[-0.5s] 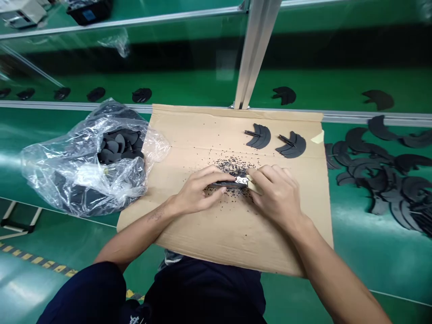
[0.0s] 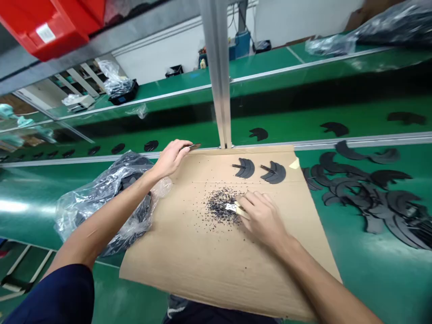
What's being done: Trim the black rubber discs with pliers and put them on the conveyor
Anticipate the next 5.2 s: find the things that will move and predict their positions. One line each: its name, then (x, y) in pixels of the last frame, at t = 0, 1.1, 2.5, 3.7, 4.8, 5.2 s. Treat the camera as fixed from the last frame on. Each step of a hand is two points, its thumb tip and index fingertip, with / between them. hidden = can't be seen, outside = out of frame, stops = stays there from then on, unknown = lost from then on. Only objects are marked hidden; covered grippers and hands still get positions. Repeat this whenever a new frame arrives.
yellow-handled pliers: (236, 209) (247, 210) (243, 202) (240, 212) (235, 225) (233, 230)
black rubber disc assembly: (190, 146) (179, 144) stops
black crescent piece with stem: (259, 134) (243, 164) (228, 213) (225, 214) (220, 219) (219, 225)
black rubber disc: hidden hidden (210, 198) (211, 210) (207, 218) (206, 224)
left hand: (189, 146)/(192, 146) (238, 158)/(245, 159) (203, 201)/(210, 199) (216, 215)/(216, 193) (214, 221)/(217, 207) (209, 222)/(216, 213)
right hand: (242, 205)/(236, 201) (248, 204)/(240, 192) (226, 204)/(234, 207) (221, 209)/(228, 210) (225, 220)/(219, 217) (225, 224)/(217, 221)

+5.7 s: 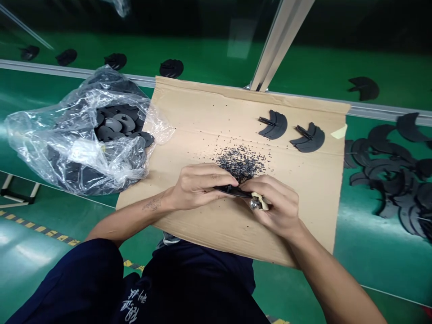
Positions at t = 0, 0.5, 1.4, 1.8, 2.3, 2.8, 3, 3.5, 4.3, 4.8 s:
yellow-handled pliers: (258, 202) (265, 194) (251, 184) (254, 182) (258, 183) (277, 187) (255, 182) (254, 186) (253, 177) (246, 182)
black crescent piece with stem: (238, 193) (237, 186) (232, 185) (229, 181) (233, 177) (231, 183) (237, 187) (239, 191) (211, 92) (197, 80)
black rubber disc: (226, 189) (222, 182) (222, 185) (217, 181) (220, 174) (225, 181) (228, 185) (229, 189) (204, 90) (191, 78)
left hand: (233, 191)/(244, 184) (236, 190)/(240, 178) (233, 190)/(242, 180) (235, 189)/(241, 176) (233, 181)/(235, 168) (220, 175)/(238, 175) (223, 180)/(240, 176) (228, 185)/(243, 180) (210, 88)/(214, 89) (256, 82)/(252, 85)
right hand: (246, 193)/(239, 190) (241, 191)/(243, 184) (249, 179)/(245, 175) (256, 175)/(250, 175) (243, 180)/(242, 173) (254, 180)/(252, 176) (258, 176)/(249, 170) (255, 176)/(250, 170) (261, 175)/(254, 171) (255, 182)/(251, 181)

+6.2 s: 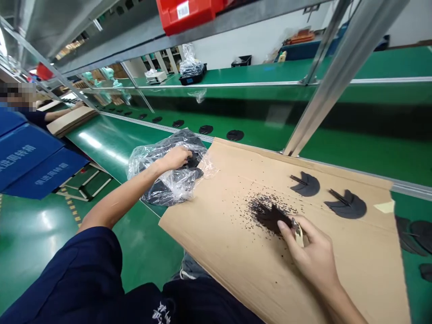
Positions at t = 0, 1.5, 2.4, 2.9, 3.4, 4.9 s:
yellow-handled pliers: (298, 233) (291, 234) (293, 235) (287, 238) (292, 244) (285, 249)
black crescent piece with stem: (277, 219) (269, 227) (270, 227) (267, 229) (266, 228) (254, 245)
black rubber disc: (192, 160) (258, 217) (256, 216) (256, 225) (253, 221) (247, 244)
left hand: (185, 158)/(189, 159) (263, 220)/(263, 206) (263, 218)/(264, 208) (264, 231)/(268, 225) (266, 229)/(271, 215) (263, 240)/(259, 239)
right hand: (279, 218)/(284, 223) (271, 222)/(278, 233) (272, 222)/(276, 229) (267, 229)/(269, 224) (270, 233)/(270, 229) (263, 240)/(265, 237)

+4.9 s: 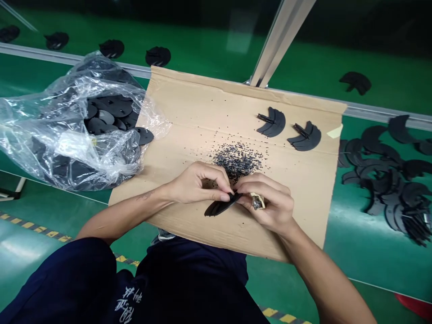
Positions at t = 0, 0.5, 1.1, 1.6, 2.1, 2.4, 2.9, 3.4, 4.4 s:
yellow-handled pliers: (257, 201) (262, 180) (250, 174) (248, 174) (248, 175) (248, 178) (248, 172) (247, 173) (250, 171)
black crescent piece with stem: (225, 202) (228, 171) (229, 170) (228, 173) (228, 175) (228, 177) (227, 171) (226, 172) (225, 169)
black rubber disc: (217, 206) (215, 171) (217, 168) (218, 171) (219, 174) (218, 175) (215, 172) (215, 172) (212, 169)
left hand: (234, 198)/(230, 196) (231, 177)/(235, 164) (227, 172)/(235, 163) (227, 175)/(236, 165) (227, 175)/(238, 168) (227, 177)/(239, 171) (228, 175)/(239, 164) (227, 173)/(239, 164) (226, 173)/(235, 163)
right hand: (234, 197)/(236, 194) (240, 182)/(255, 162) (240, 180)/(246, 159) (243, 178)/(244, 161) (246, 176)/(246, 163) (248, 178)/(248, 166) (248, 171)/(249, 162) (245, 176)/(245, 162) (249, 172)/(249, 162)

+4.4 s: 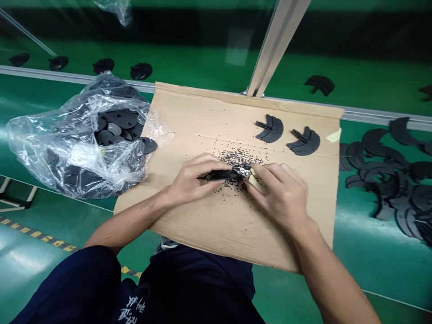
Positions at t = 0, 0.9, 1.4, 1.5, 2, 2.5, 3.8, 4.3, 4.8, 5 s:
yellow-handled pliers: (249, 176) (266, 195) (247, 183) (247, 185) (248, 187) (252, 188) (244, 184) (289, 182) (282, 170) (285, 169)
black crescent piece with stem: (224, 175) (235, 185) (233, 187) (232, 189) (232, 191) (234, 188) (195, 72) stops
black rubber disc: (212, 176) (226, 183) (224, 185) (224, 187) (223, 189) (225, 186) (189, 72) stops
black crescent piece with stem: (321, 84) (321, 84) (321, 84) (321, 84) (321, 84) (321, 84) (321, 84) (391, 105) (263, 191) (258, 197)
left hand: (225, 179)/(234, 169) (222, 181)/(237, 178) (226, 186)/(236, 178) (226, 186)/(237, 180) (225, 187)/(237, 182) (229, 191)/(237, 181) (297, 105)/(293, 105) (308, 91)/(311, 97) (171, 140)/(173, 145) (148, 144)/(152, 136)
right hand: (248, 177)/(248, 168) (247, 191)/(247, 180) (246, 184)/(240, 172) (245, 185)/(241, 173) (246, 186)/(242, 173) (248, 186)/(243, 177) (248, 186)/(248, 178) (283, 177)/(289, 158) (253, 167)/(269, 175) (256, 164)/(278, 176)

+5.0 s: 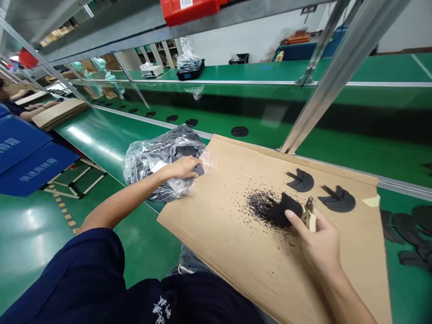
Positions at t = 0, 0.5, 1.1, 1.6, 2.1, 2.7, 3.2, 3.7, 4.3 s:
yellow-handled pliers: (310, 215) (307, 218) (301, 220) (296, 222) (297, 222) (296, 225) (284, 234) stops
black crescent piece with stem: (288, 210) (279, 216) (276, 218) (274, 219) (273, 220) (269, 219) (265, 225) (265, 228) (264, 229)
black rubber disc: (198, 168) (259, 199) (264, 208) (262, 208) (260, 211) (256, 214) (253, 217) (256, 221) (253, 221)
left hand: (196, 173)/(200, 168) (254, 209)/(264, 199) (264, 213)/(278, 201) (265, 213)/(269, 198) (260, 211)/(262, 198) (261, 217)/(264, 213) (263, 224)/(270, 213) (260, 223)/(272, 218) (259, 223)/(269, 220)
right hand: (284, 205)/(304, 222) (284, 213)/(286, 209) (279, 216)/(279, 210) (274, 215)/(277, 217) (276, 216)/(280, 220) (272, 219)/(277, 211) (270, 225)/(267, 224) (268, 229)/(266, 226) (267, 230)/(266, 227)

